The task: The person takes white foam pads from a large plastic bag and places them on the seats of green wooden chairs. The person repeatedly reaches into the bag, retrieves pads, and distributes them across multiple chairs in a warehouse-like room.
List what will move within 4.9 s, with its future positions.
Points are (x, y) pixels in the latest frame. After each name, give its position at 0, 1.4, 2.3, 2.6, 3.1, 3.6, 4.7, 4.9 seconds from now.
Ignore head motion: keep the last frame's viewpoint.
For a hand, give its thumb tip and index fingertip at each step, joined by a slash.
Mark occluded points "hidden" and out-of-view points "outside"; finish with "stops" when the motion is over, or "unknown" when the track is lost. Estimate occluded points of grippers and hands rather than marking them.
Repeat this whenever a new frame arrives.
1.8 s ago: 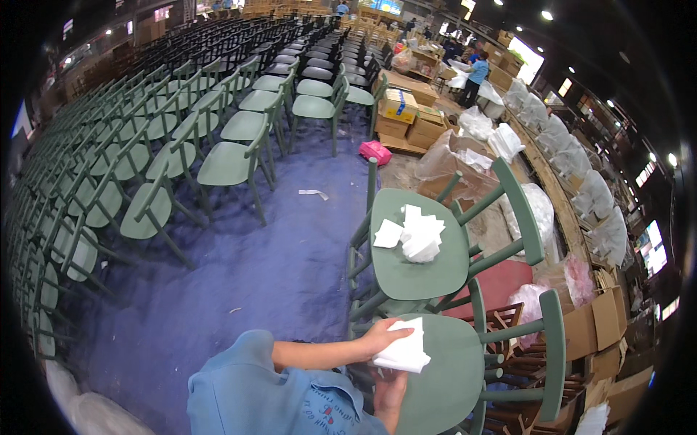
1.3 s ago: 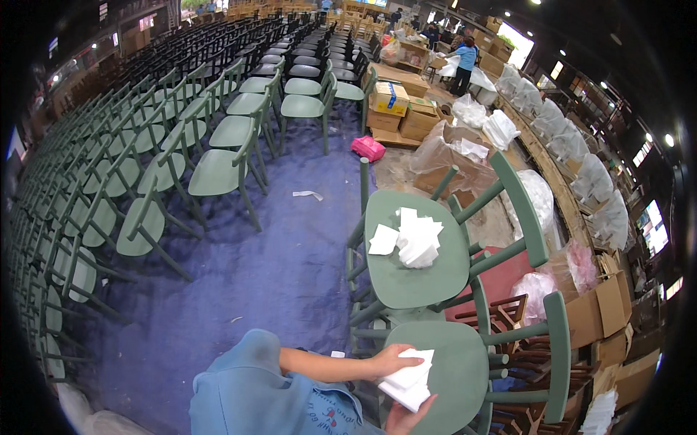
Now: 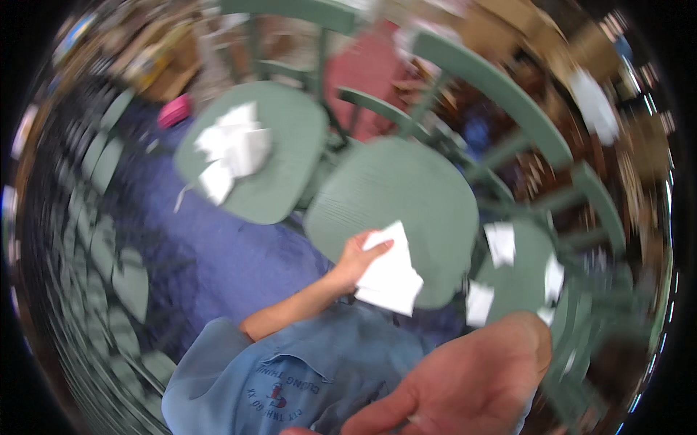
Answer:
stack of white foam pads: (390, 272) (382, 276) (391, 261) (397, 259) (403, 251) hidden (392, 256) (384, 266)
left hand: (390, 241)/(391, 238) (407, 269)/(407, 256) (412, 260)/(420, 239) (419, 258)/(428, 235) (418, 265)/(428, 249) (312, 402)/(332, 401) (414, 251)/(422, 227) (409, 262)/(413, 239)
right hand: outside (260, 357)/(254, 357) (210, 329)/(210, 327) (221, 335)/(222, 332) (219, 324)/(219, 319) (214, 313)/(217, 311) (234, 336)/(233, 333) (262, 344)/(263, 342)

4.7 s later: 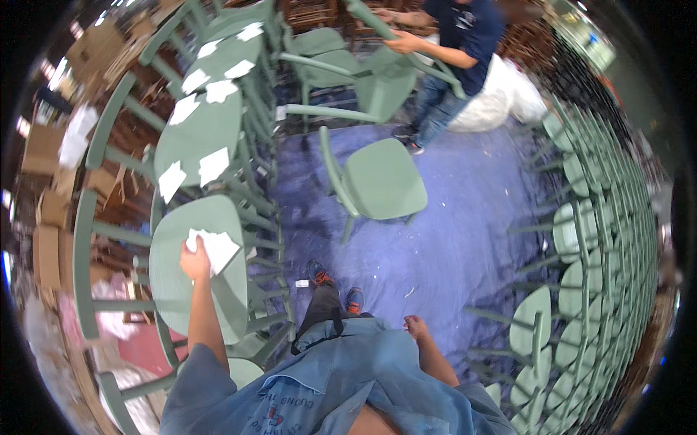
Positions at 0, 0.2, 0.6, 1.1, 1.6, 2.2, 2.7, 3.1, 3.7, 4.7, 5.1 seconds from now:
left hand: (198, 237)/(185, 242) (200, 238)/(190, 244) (202, 241)/(197, 248) (204, 245)/(201, 251) (201, 233)/(193, 240) (205, 232)/(199, 242) (206, 233)/(200, 243) (206, 242)/(201, 251) (207, 243)/(203, 253) stops
right hand: (404, 317)/(404, 318) (389, 290)/(389, 290) (357, 268)/(359, 267) (385, 268)/(388, 271) (370, 252)/(374, 254) (339, 206)/(346, 179) (270, 135)/(273, 120) (227, 89)/(231, 83) (231, 55)/(233, 54) (219, 102)/(214, 90) (224, 105)/(217, 92)

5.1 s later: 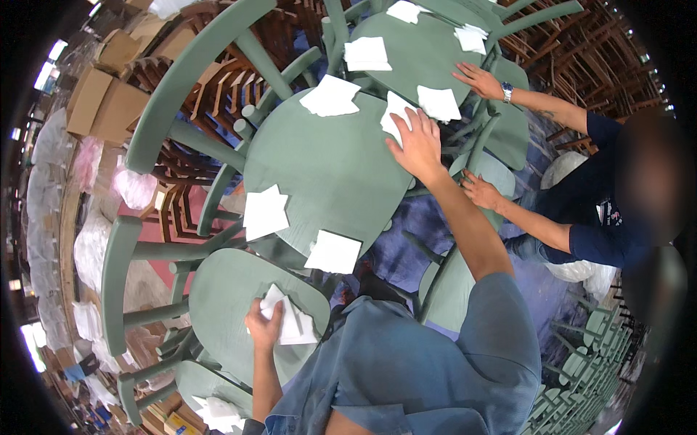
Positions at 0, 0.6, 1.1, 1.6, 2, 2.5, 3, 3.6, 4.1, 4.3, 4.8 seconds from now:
stack of white foam pads: (290, 319) (291, 319) (293, 318) (292, 317) (291, 315) (292, 310) (293, 307) (287, 301) (345, 352) (392, 367) (357, 347)
left hand: (279, 304)/(269, 307) (284, 305)/(271, 307) (283, 304)/(271, 308) (281, 302)/(269, 306) (282, 300)/(270, 304) (287, 297)/(274, 297) (290, 292)/(275, 287) (276, 286)/(261, 277) (336, 341)/(328, 337) (387, 354)/(381, 351) (346, 334)/(340, 330)
right hand: (391, 139)/(395, 113) (330, 108)/(320, 92) (319, 150)/(312, 129) (316, 156)/(310, 137) (317, 156)/(313, 138) (425, 273)/(440, 258) (423, 290)/(439, 279) (417, 327)/(420, 325) (416, 325)/(418, 316) (413, 345)/(399, 335) (414, 290)/(434, 278)

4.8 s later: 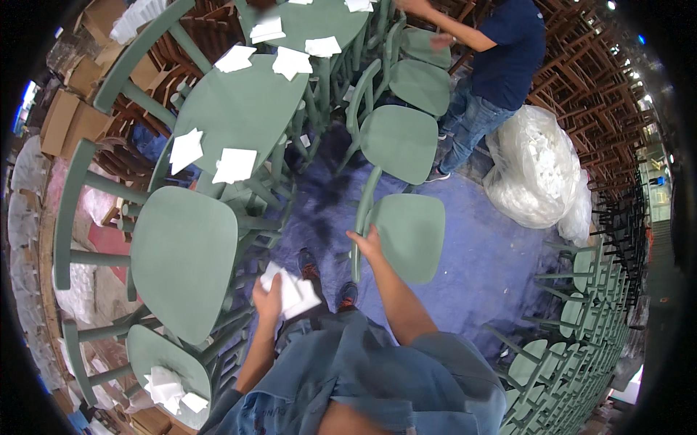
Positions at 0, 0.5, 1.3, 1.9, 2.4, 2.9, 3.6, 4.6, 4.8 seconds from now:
stack of white foam pads: (292, 293) (275, 325) (272, 318) (272, 310) (272, 304) (265, 325) (275, 319) (294, 254) (252, 225)
green wooden chair: (404, 237) (391, 231) (367, 217) stops
white foam pad bundle: (292, 63) (292, 63) (292, 63) (289, 64) (354, 217) (374, 255) (379, 242) stops
left hand: (276, 276)/(271, 276) (265, 310)/(262, 312) (261, 300)/(251, 303) (272, 287)/(263, 287) (270, 291)/(261, 290) (264, 308)/(255, 309) (272, 307)/(267, 311) (302, 259)/(293, 250) (260, 233)/(244, 206)
right hand: (347, 231)/(369, 219) (334, 215)/(344, 212) (319, 164)/(336, 162) (296, 71)/(316, 67) (357, 221)/(367, 221) (378, 260)/(386, 256) (367, 147)/(375, 147) (234, 67)/(242, 57) (238, 71)/(249, 60)

